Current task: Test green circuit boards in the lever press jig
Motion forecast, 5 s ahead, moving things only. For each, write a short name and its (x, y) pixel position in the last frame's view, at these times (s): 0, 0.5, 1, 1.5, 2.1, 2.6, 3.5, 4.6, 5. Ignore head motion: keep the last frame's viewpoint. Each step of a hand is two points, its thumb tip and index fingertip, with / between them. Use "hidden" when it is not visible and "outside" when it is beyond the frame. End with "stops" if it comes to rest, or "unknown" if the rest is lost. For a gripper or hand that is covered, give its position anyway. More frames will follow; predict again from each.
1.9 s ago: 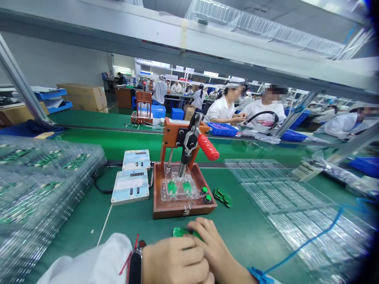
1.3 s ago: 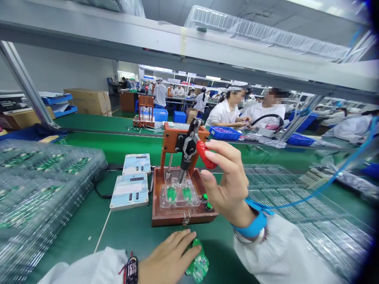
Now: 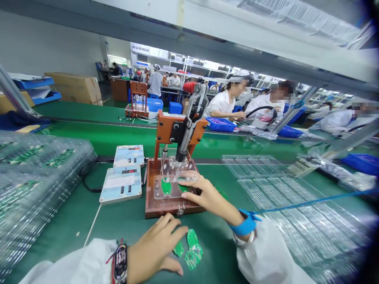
green circuit board: (166, 187) (167, 190) (180, 207) (218, 194) (226, 198) stops
green circuit board: (184, 188) (182, 198) (180, 212) (217, 192) stops
green circuit board: (178, 248) (169, 246) (168, 245) (167, 244) (157, 192) (165, 188) stops
green circuit board: hidden (181, 252) (181, 252) (181, 252) (190, 248) (186, 187) (184, 189) stops
left hand: outside/(190, 236) (162, 249)/(185, 226) (162, 253)/(184, 236) (159, 253)/(179, 236) (165, 202)/(166, 188) (168, 194)/(169, 180) (168, 191)/(167, 166) (165, 189)/(163, 160) (134, 179)/(136, 163)
right hand: (184, 193)/(180, 185) (167, 196)/(160, 185) (181, 208)/(177, 197) (216, 197)/(217, 188) (183, 271)/(177, 238) (181, 193)/(175, 183) (183, 192)/(178, 185) (191, 183)/(184, 176) (203, 73)/(186, 87)

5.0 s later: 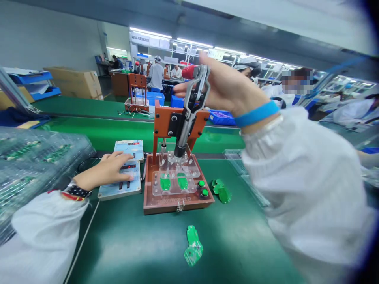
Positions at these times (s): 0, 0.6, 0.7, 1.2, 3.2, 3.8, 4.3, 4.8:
red-handled press lever: (189, 73) (202, 141) (201, 138) (192, 140) (192, 140) (192, 140) (197, 145) (202, 145)
small pile of green circuit boards: (217, 187) (215, 188) (215, 188) (214, 188) hidden (279, 137) stops
left hand: (133, 175)/(135, 159) (134, 185)/(136, 156) (133, 188)/(137, 157) (124, 186)/(132, 156) (119, 153)/(118, 142) (120, 149)/(118, 141) (107, 157)/(110, 152) (109, 157)/(113, 154)
right hand: (204, 55)/(185, 74) (203, 152)/(188, 134) (217, 155)/(212, 129) (208, 189)/(205, 183) (194, 137)/(198, 138) (278, 100)/(246, 104) (204, 158)/(191, 124) (202, 158)/(190, 127)

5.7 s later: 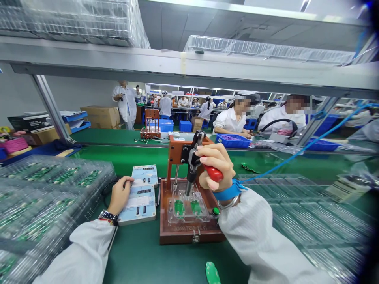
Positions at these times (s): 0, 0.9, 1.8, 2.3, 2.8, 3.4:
red-handled press lever: (212, 170) (194, 117) stops
green circuit board: (179, 207) (179, 207) (179, 207) (179, 210) (206, 207) (229, 204)
green circuit board: (195, 207) (195, 207) (195, 208) hidden hidden (228, 203)
right hand: (212, 187)/(201, 162) (218, 152)/(217, 152) (192, 216)/(186, 208) (178, 217)/(173, 206) (213, 247)/(201, 231) (235, 209)/(228, 198)

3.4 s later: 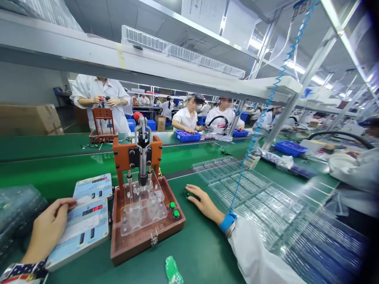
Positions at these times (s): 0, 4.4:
right hand: (190, 197)/(185, 188) outside

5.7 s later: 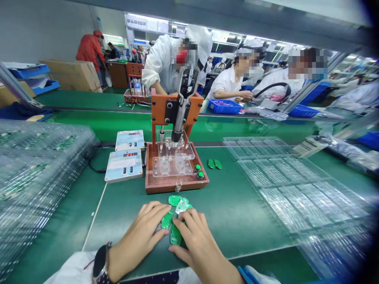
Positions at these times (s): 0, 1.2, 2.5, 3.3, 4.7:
red-handled press lever: (182, 58) (182, 58) (182, 58) (181, 58) (186, 114)
green circuit board: (167, 220) (166, 164) (165, 167) stops
green circuit board: (176, 234) (192, 166) (181, 165) (178, 164) (178, 164)
left hand: (166, 228)/(176, 207) (168, 170)/(166, 151) (165, 171)/(166, 151) (135, 155)/(135, 142) (129, 172)/(135, 140)
right hand: (169, 251)/(170, 224) (181, 175)/(174, 167) (179, 175)/(177, 163) (184, 32)/(175, 55) (181, 132)/(170, 133)

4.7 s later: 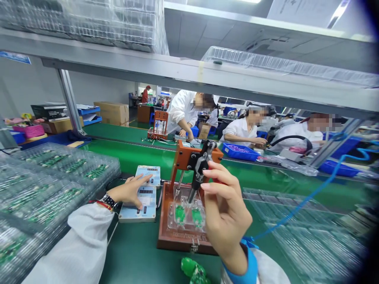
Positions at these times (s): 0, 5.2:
red-handled press lever: (214, 175) (244, 187)
left hand: (141, 211)/(152, 176) (135, 177)/(135, 174)

